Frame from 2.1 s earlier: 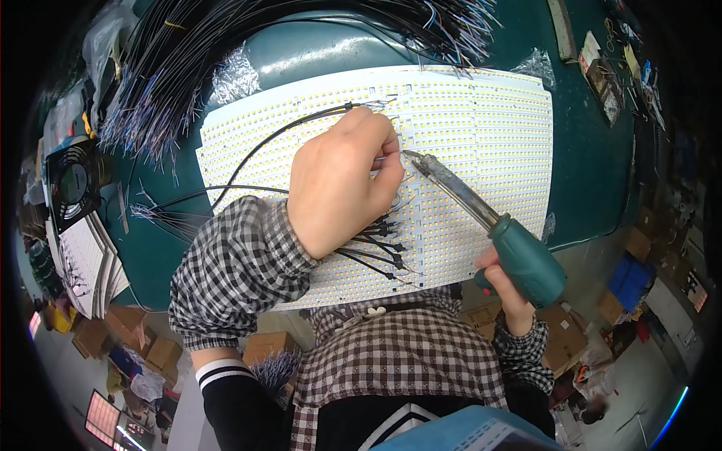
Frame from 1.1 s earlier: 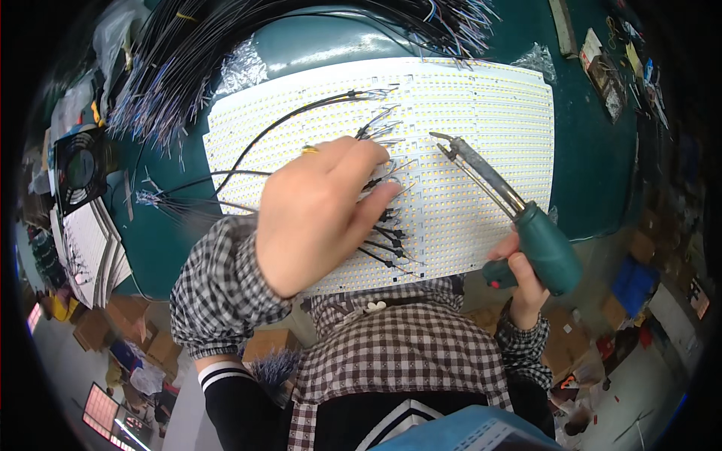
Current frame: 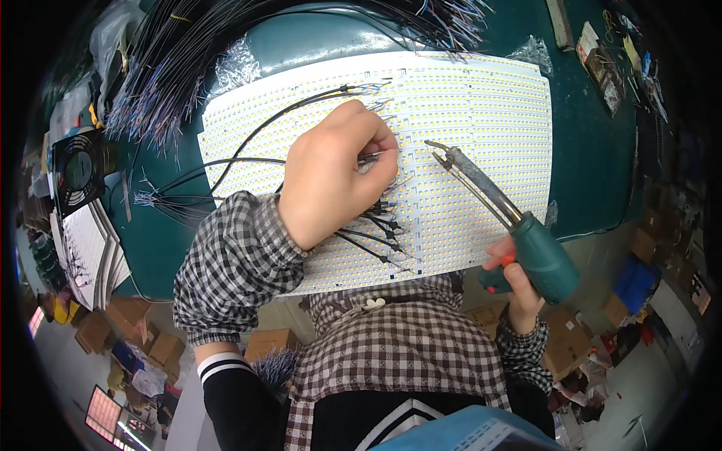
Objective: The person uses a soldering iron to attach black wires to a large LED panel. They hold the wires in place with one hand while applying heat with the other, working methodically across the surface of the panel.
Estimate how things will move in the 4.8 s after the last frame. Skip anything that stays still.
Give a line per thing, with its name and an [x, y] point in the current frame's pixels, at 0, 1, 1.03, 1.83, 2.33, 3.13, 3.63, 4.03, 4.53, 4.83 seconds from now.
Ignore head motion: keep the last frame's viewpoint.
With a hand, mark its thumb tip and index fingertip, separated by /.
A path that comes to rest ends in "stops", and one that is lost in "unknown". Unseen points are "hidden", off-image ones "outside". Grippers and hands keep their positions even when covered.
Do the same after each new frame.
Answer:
green soldering gun: [529, 232] [509, 239] [509, 239] [506, 239] [520, 238] [534, 240] [536, 238] [538, 237] stops
left hand: [387, 152]/[382, 150] [389, 157]/[383, 154] [389, 157]/[383, 154] [384, 156]/[382, 151] [388, 161]/[385, 154] [377, 175]/[378, 163] [380, 170]/[385, 163] [380, 164]/[390, 157] [383, 170]/[389, 161] [383, 172]/[380, 166]
right hand: [506, 268]/[496, 239] [473, 271]/[486, 240] [473, 270]/[487, 240] [471, 270]/[485, 238] [496, 268]/[493, 254] [509, 272]/[511, 233] [513, 271]/[513, 231] [516, 270]/[514, 230] [520, 268]/[515, 231] [525, 268]/[516, 232]

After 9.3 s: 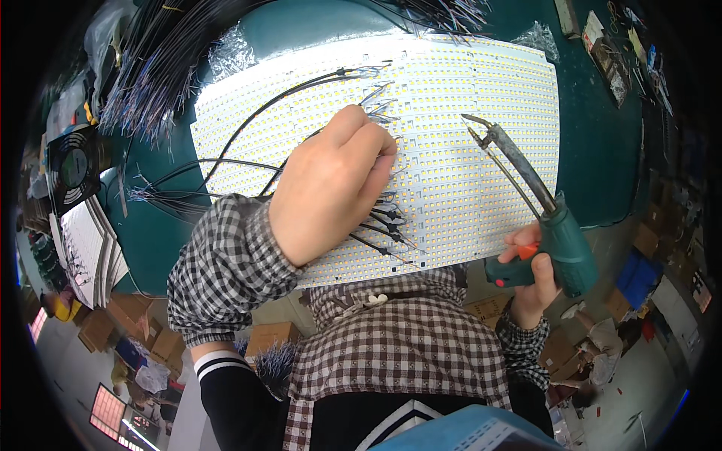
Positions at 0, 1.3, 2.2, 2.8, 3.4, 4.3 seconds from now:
green soldering gun: [557, 222] [519, 151] [502, 141] [547, 227] [516, 248] [510, 247]
right hand: [538, 259]/[531, 218] [542, 190]/[491, 160] [513, 182]/[464, 144] [532, 266]/[514, 221] [477, 283]/[491, 245] [471, 279]/[488, 243]

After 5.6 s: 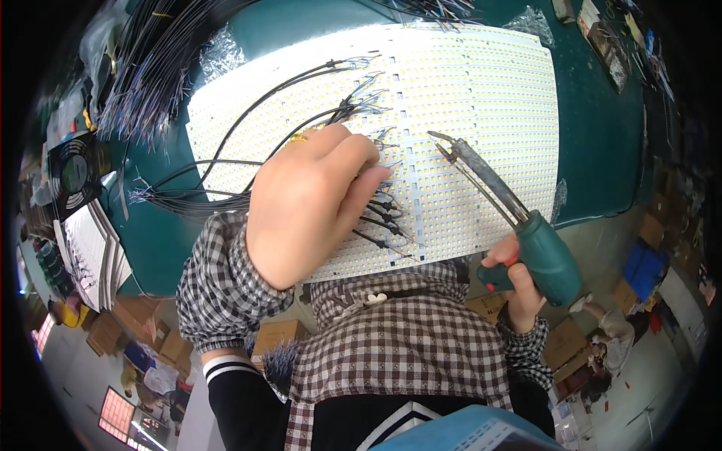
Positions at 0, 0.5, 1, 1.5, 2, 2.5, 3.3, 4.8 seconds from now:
green soldering gun: [535, 232] [536, 232] [536, 238] [525, 246] [519, 250] [511, 248] [520, 248] [518, 243]
left hand: [370, 173]/[367, 162] [372, 163]/[371, 151] [380, 162]/[377, 157] [386, 165]/[382, 161] [387, 167]/[382, 161] [385, 164]/[382, 159] [385, 163]/[382, 156] [379, 168]/[375, 164]
right hand: [512, 269]/[499, 251] [518, 269]/[501, 249] [514, 273]/[502, 238] [496, 279]/[503, 241] [479, 282]/[495, 244] [473, 282]/[490, 243] [482, 278]/[498, 244] [497, 270]/[488, 244]

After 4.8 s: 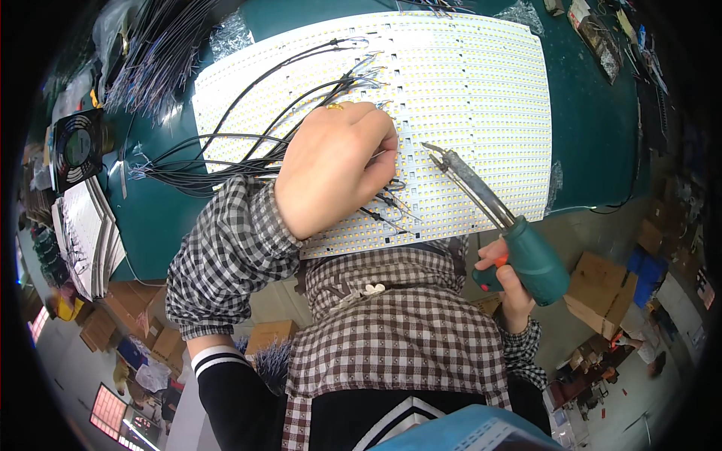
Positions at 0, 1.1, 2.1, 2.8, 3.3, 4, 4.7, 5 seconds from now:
green soldering gun: [522, 238] [508, 240] [520, 238] [526, 234] [526, 234] [519, 243] [537, 226] [537, 228]
left hand: [386, 153]/[382, 149] [386, 153]/[386, 146] [352, 182]/[352, 171] [359, 178]/[367, 166] [376, 168]/[376, 162] [380, 166]/[377, 159] [391, 172]/[394, 162] [377, 172]/[381, 163]
right hand: [501, 265]/[492, 239] [471, 271]/[489, 233] [494, 267]/[494, 238] [507, 264]/[503, 226] [506, 266]/[501, 229] [500, 271]/[491, 238] [521, 261]/[512, 219] [520, 262]/[512, 219]

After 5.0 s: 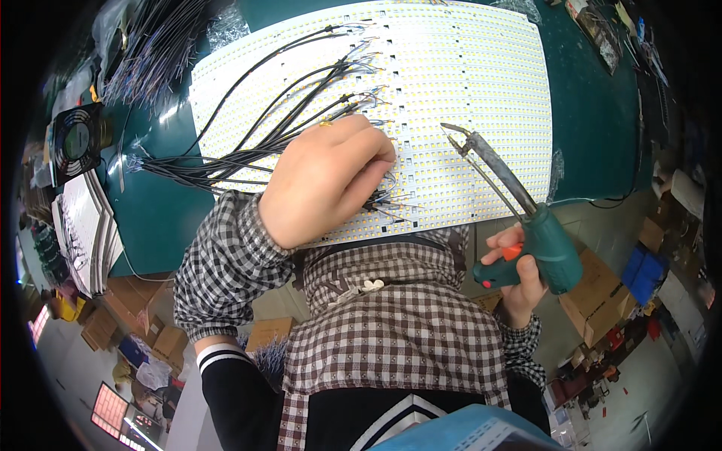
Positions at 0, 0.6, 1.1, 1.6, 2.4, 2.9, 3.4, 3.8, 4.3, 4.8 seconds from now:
green soldering gun: [540, 225] [538, 228] [537, 228] [516, 240] [511, 239] [516, 239] [524, 236] [529, 231] [529, 226] [522, 234]
small bunch of black wires: [252, 154] [252, 154] [252, 152] [253, 148] [253, 149] [252, 150] [251, 151] [251, 145] stops
right hand: [523, 260]/[515, 217] [520, 263]/[513, 218] [518, 264]/[506, 225] [478, 271]/[495, 231] [474, 270]/[491, 230] [477, 270]/[494, 232] [499, 265]/[500, 232] [510, 263]/[505, 224] [508, 260]/[501, 222] [504, 264]/[495, 230]

